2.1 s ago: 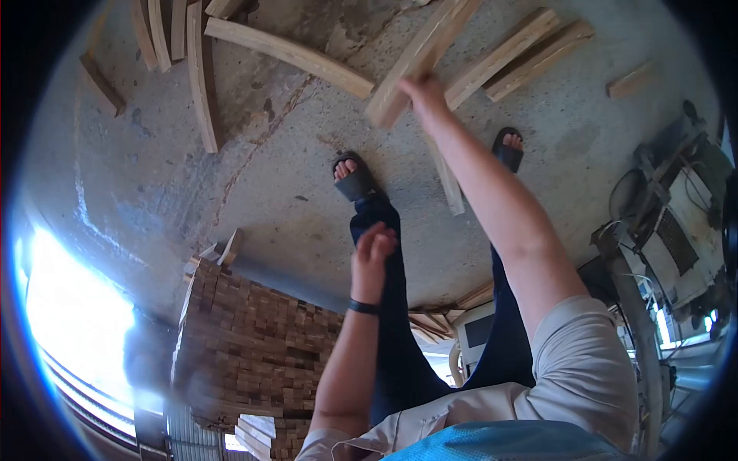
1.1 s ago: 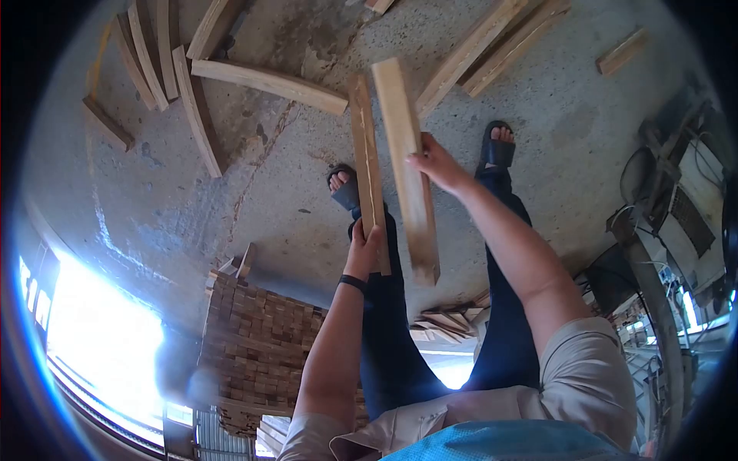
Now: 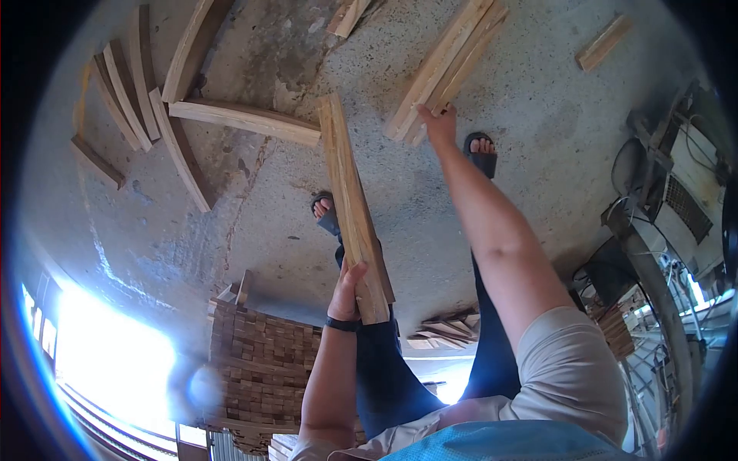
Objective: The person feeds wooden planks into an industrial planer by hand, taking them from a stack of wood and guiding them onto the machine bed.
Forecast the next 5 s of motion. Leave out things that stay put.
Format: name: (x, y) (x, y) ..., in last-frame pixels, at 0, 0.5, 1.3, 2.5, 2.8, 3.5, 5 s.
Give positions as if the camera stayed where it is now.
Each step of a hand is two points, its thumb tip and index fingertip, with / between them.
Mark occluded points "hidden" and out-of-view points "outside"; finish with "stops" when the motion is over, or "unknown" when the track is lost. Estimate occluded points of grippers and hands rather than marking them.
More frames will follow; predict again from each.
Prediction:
curved wooden plank: (364, 207) (304, 236) (325, 415) (596, 430) (586, 421) (559, 402) (558, 395)
curved wooden plank: (349, 207) (326, 250) (355, 437) (586, 439) (578, 428) (550, 409) (549, 405)
curved wooden plank: (438, 67) (453, 72) (573, 317) (519, 421) (519, 415) (523, 400) (523, 400)
curved wooden plank: (461, 69) (484, 67) (590, 331) (515, 439) (515, 434) (511, 431) (519, 416)
left hand: (361, 265)/(365, 250) (337, 322)/(302, 293) (325, 441)/(284, 420) (567, 452)/(590, 432) (571, 434)/(589, 417) (549, 403)/(566, 398) (547, 399)/(564, 398)
right hand: (415, 108)/(446, 99) (426, 121)/(477, 115) (557, 350)/(572, 334) (490, 440)/(493, 432) (511, 423)/(503, 425) (495, 426)/(503, 420) (517, 406)/(514, 409)

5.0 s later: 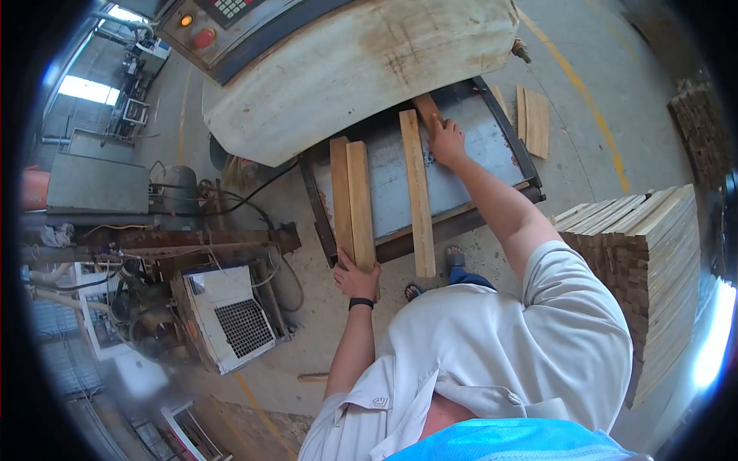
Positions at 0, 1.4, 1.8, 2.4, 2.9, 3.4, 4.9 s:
curved wooden plank: (341, 198) (342, 218) (344, 212) (347, 219) (346, 236) (352, 213) (383, 120)
curved wooden plank: (361, 205) (359, 232) (360, 227) (365, 216) (395, 210) (384, 151) hidden
curved wooden plank: (416, 194) (419, 193) (400, 150) (391, 145) (391, 145) (391, 145) hidden
curved wooden plank: (428, 112) (411, 119) hidden hidden hidden hidden hidden
left hand: (376, 266)/(337, 250) (359, 281)/(338, 267) (358, 279)/(352, 273) (368, 279)/(364, 272) (357, 294)/(357, 281) (368, 268)/(363, 256) (389, 333)/(383, 330)
right hand: (430, 139)/(438, 115) (445, 259)/(453, 233) (419, 183)/(421, 160) (389, 266)/(391, 260) (427, 278)/(424, 250) (378, 272)/(360, 242) (389, 124)/(402, 117)

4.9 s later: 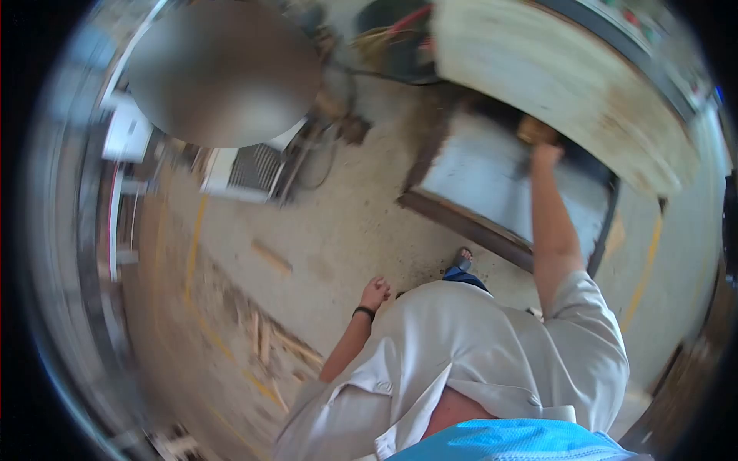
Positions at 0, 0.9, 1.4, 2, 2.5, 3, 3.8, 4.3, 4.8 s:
curved wooden plank: (272, 257) (272, 257) (272, 257) (272, 257) (272, 257) (272, 257) (267, 255) (256, 322) (275, 346)
left hand: (388, 282)/(382, 275) (348, 376)/(351, 375) (317, 376)/(322, 376) (289, 371)/(294, 371) (283, 348)/(288, 346) (282, 350)/(287, 342) (269, 338)/(273, 339) stops
right hand: (534, 137)/(546, 142) (379, 275)/(378, 269) (275, 288)/(276, 285) (257, 337)/(256, 335) (276, 341)/(276, 343) (280, 342)/(283, 335) (280, 274)/(285, 264) (256, 318)/(258, 313) (262, 343)/(269, 339)

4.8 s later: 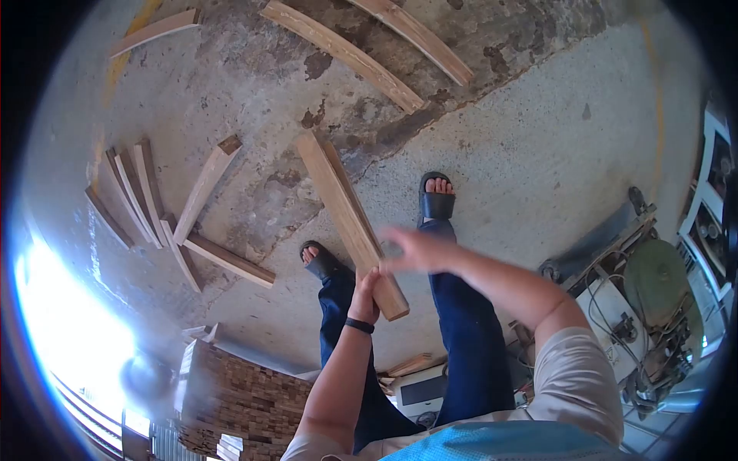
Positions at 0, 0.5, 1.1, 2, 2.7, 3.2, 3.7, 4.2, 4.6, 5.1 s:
curved wooden plank: (360, 219) (348, 222) (294, 269) (320, 417) (452, 409) (437, 432) (420, 457) (440, 451) stops
curved wooden plank: (346, 225) (336, 225) (307, 276) (320, 429) (451, 416) (433, 438) outside (429, 454) stops
curved wooden plank: (417, 37) (405, 48) (374, 69) hidden outside outside outside outside outside outside
curved wooden plank: (344, 53) (344, 53) (356, 84) hidden (299, 457) outside outside outside outside (413, 457)
left hand: (372, 269)/(377, 261) (360, 277)/(351, 261) (319, 338)/(289, 319) (349, 455)/(340, 447) (469, 434)/(473, 420) (449, 453)/(456, 442) outside outside/(439, 458) outside (402, 456)/(414, 455)
right hand: (384, 271)/(380, 231) (424, 84)/(433, 59) (411, 149)/(433, 104) (513, 401)/(517, 377) outside/(362, 435) outside/(324, 459) outside outside outside/(392, 456) outside

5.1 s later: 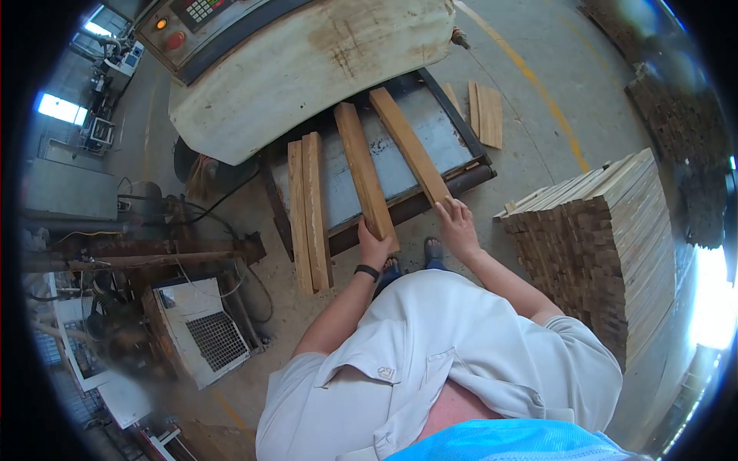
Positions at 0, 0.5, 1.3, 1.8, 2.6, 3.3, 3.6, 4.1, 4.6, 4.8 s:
curved wooden plank: (300, 217) (300, 217) (300, 217) (303, 211) (311, 216) (325, 209) (322, 210) (316, 168) (313, 151) (310, 146)
curved wooden plank: (316, 211) (316, 211) (316, 211) (318, 213) (361, 186) (350, 155) (340, 135) stops
curved wooden plank: (412, 146) (396, 123) (368, 106) (368, 106) (368, 106) hidden hidden hidden hidden hidden
curved wooden plank: (364, 176) (358, 189) (369, 147) (363, 118) stops
left hand: (388, 236)/(358, 215) (367, 238)/(359, 232) (372, 233)/(358, 220) (318, 271)/(306, 266) (322, 266)/(321, 257) (337, 262)/(328, 250) (351, 284)/(330, 256) (335, 211)/(319, 186) (328, 178)/(314, 158) (322, 171)/(310, 150)
right hand: (445, 226)/(441, 203) (419, 162)/(404, 139) (398, 188)/(385, 168) (327, 265)/(337, 268) (388, 233)/(393, 226) (364, 202)/(355, 176) (344, 182)/(342, 161) (454, 227)/(451, 220) (481, 226)/(482, 218) (474, 232)/(476, 224)

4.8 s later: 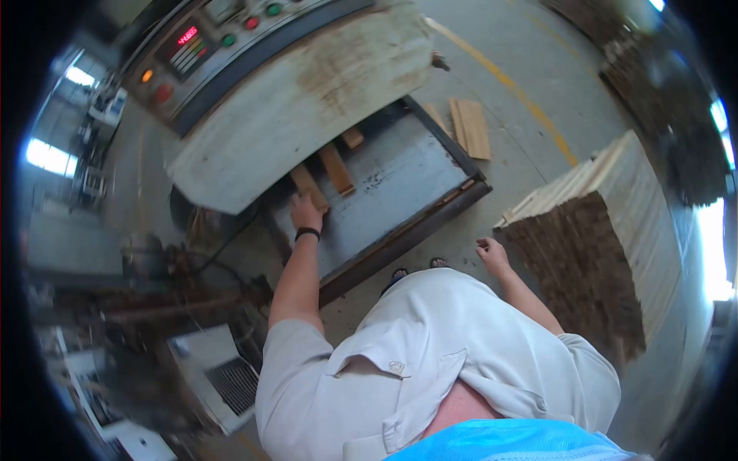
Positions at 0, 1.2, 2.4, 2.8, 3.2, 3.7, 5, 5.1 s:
curved wooden plank: hidden (470, 445) (470, 445) (470, 445) (472, 444) (488, 436) (499, 408) (501, 408)
curved wooden plank: hidden (480, 418) (480, 418) (480, 418) (480, 418) (480, 418) (471, 399) (472, 399)
left hand: (324, 210)/(309, 192) (482, 412)/(493, 409) (499, 432)/(502, 427) (472, 442)/(473, 438) (489, 447)/(494, 443) (492, 447)/(490, 437) (503, 422)/(495, 420) (505, 423)/(496, 420)
right hand: (479, 248)/(480, 240) (423, 437)/(424, 436) (476, 452)/(480, 453) (478, 442)/(485, 446) (476, 444)/(481, 443) (498, 445)/(504, 442) (504, 420)/(517, 416) (502, 420)/(514, 417)

